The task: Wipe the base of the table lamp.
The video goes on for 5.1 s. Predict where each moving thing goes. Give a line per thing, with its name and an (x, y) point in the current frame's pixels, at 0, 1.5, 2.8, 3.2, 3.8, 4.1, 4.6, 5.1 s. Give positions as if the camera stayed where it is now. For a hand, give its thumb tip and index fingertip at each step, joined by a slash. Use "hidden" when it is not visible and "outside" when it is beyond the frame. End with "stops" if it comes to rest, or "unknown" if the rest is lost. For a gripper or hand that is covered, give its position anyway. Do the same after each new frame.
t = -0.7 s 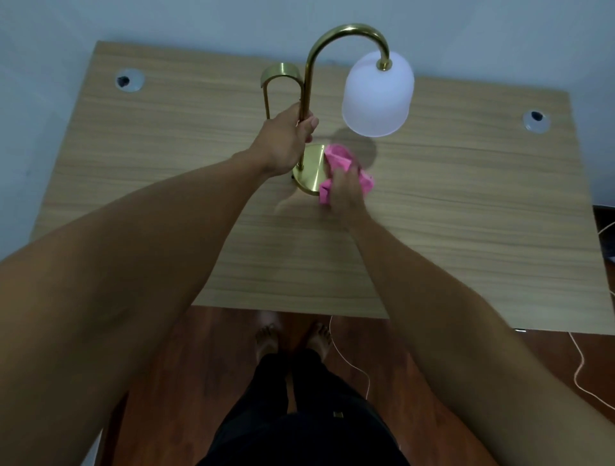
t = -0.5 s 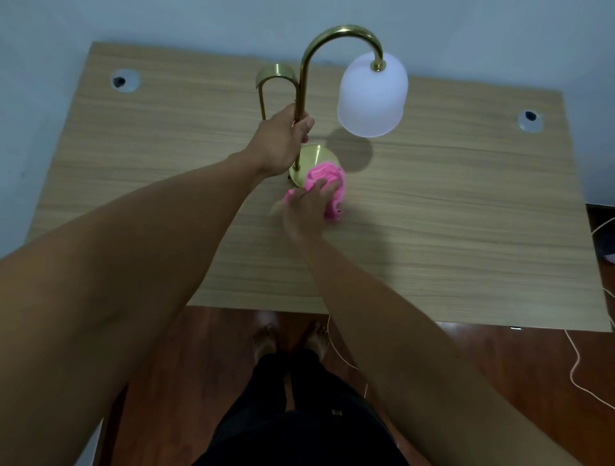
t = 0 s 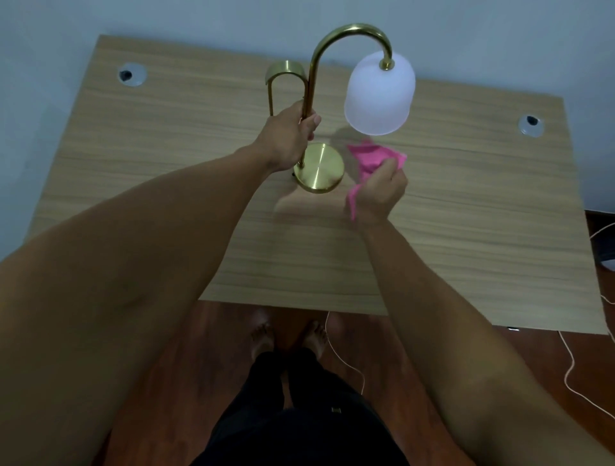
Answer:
pink rag: (372, 168) (313, 188) (352, 146) (320, 190) (320, 184) (355, 158) (255, 218) (301, 214)
left hand: (316, 112)/(313, 121) (315, 113)/(314, 122) (315, 110)/(314, 122) (315, 111)/(313, 121) (315, 113)/(314, 123) (316, 113)/(314, 122) (318, 118)/(314, 127) (274, 159)/(296, 194)
right hand: (386, 163)/(366, 167) (292, 210)/(293, 185) (329, 148)/(325, 150) (297, 202)/(295, 181) (323, 205)/(312, 188) (350, 154)/(344, 147) (261, 195)/(248, 205) (322, 186)/(302, 190)

